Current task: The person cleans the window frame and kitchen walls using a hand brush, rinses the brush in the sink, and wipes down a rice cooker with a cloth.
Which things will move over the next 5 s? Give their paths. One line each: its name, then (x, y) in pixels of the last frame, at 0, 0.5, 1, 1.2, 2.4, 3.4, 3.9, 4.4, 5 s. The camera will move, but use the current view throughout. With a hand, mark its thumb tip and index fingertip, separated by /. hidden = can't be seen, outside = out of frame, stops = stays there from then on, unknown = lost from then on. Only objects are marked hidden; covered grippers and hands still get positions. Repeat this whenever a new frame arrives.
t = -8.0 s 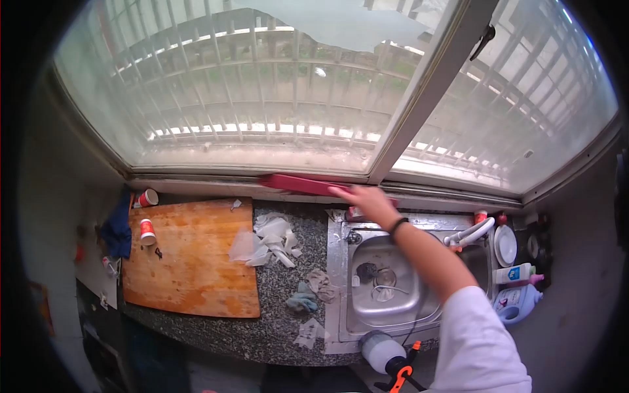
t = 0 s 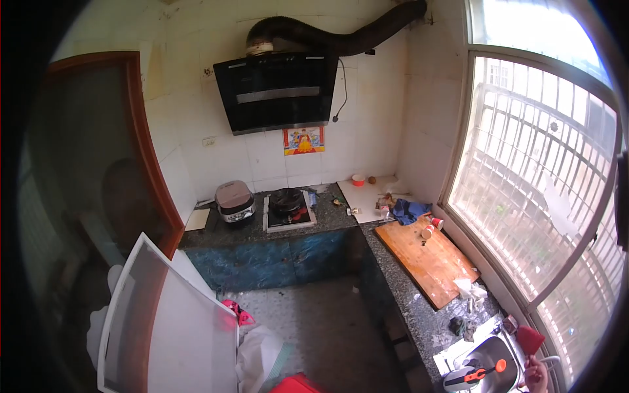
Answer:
red hand brush: hidden (498, 388) (513, 379) (513, 377) (510, 377) (503, 366) (502, 370) (501, 370) (495, 371)

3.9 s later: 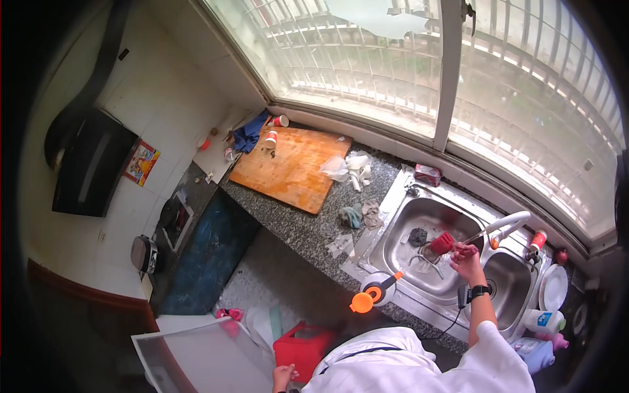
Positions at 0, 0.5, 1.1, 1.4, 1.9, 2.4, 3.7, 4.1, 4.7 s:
red hand brush: (445, 245) (444, 245) (431, 252) (431, 254) (426, 257) (427, 261) (431, 269) stops
bunch of crumpled white tissues: (358, 169) (358, 169) (357, 169) (360, 175) (336, 180) (319, 212) (267, 250) hidden hidden
translucent plastic bag: (334, 168) (334, 168) (334, 168) (335, 166) (321, 160) (325, 161) (280, 224) hidden hidden
left hand: (293, 364)/(293, 370) (298, 289)/(290, 286) (363, 175)/(359, 152) (356, 174)/(357, 172) (330, 171)/(333, 164) (312, 202)/(313, 201) (272, 236)/(272, 231) (256, 282)/(249, 275) (322, 213)/(324, 210)
right hand: (466, 243)/(459, 249) (456, 254)/(449, 252) (441, 264)/(435, 262) (439, 267)/(436, 264) (434, 270)/(431, 266) (435, 275)/(433, 269) (437, 288)/(436, 281) stops

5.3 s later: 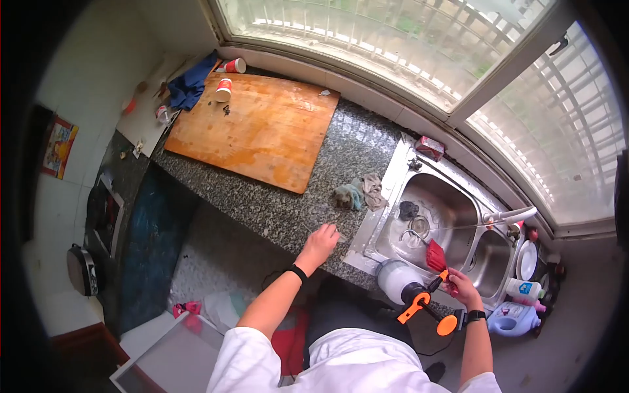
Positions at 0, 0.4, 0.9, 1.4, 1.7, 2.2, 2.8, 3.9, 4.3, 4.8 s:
red hand brush: (437, 258) (437, 259) (440, 259) (448, 262) (457, 267) (459, 267) (459, 266) (450, 272) (452, 267) (466, 255)
small red packet: (430, 148) (430, 148) (430, 148) (430, 148) (430, 148) (430, 148) (441, 147) (259, 296) (196, 337) hidden
left hand: (332, 243)/(335, 238) (219, 317)/(210, 309) (261, 274)/(258, 276) (416, 226)/(412, 222) (475, 226)/(471, 225) (465, 198)/(467, 194) (432, 149)/(435, 143) (250, 328)/(250, 331) (291, 288)/(288, 290) (432, 192)/(428, 191)
right hand: (451, 276)/(447, 268) (451, 279)/(446, 271) (454, 270)/(447, 270) (463, 277)/(455, 277) (467, 291)/(460, 284) (466, 291)/(460, 284) (463, 290)/(458, 284) (463, 278)/(456, 279) (468, 275)/(463, 277) (478, 277)/(470, 269)

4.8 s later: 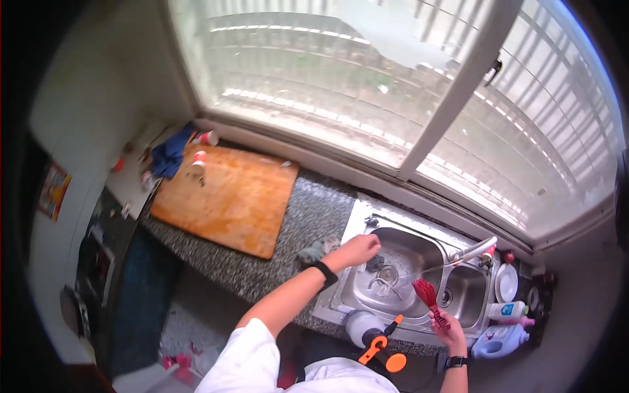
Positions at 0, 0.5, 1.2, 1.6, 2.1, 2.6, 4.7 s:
red hand brush: (428, 296) (429, 305) (422, 306) (426, 306) (437, 277) (443, 257) (173, 173)
white and orange pump sprayer: (367, 332) (367, 332) (367, 332) (367, 332) (367, 332) (368, 332) (85, 223)
left hand: (379, 248)/(377, 247) (446, 271)/(437, 277) (412, 255)/(408, 255) (351, 261)/(353, 257) (347, 346)/(353, 341) (378, 354)/(362, 347) (67, 228)/(72, 229)
right hand: (442, 314)/(434, 308) (440, 327)/(433, 321) (432, 324)/(427, 322) (435, 319)/(431, 320) (444, 277)/(445, 283) (463, 254)/(457, 259) (184, 204)/(188, 196)

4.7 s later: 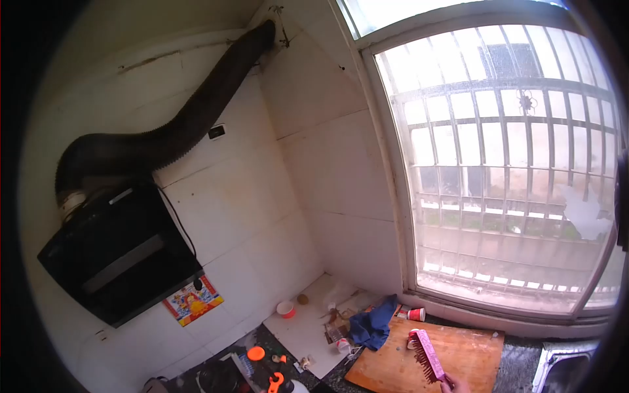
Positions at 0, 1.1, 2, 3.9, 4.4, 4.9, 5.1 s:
red hand brush: (427, 356) (375, 334) (264, 305) hidden hidden hidden (229, 336)
white and orange pump sprayer: (286, 385) (261, 321) (229, 368) hidden hidden hidden outside
left hand: (267, 391)/(275, 392) (241, 321)/(242, 322) (210, 361)/(213, 362) unknown
right hand: (444, 382)/(444, 375) (387, 360)/(390, 352) (270, 316)/(267, 318) unknown

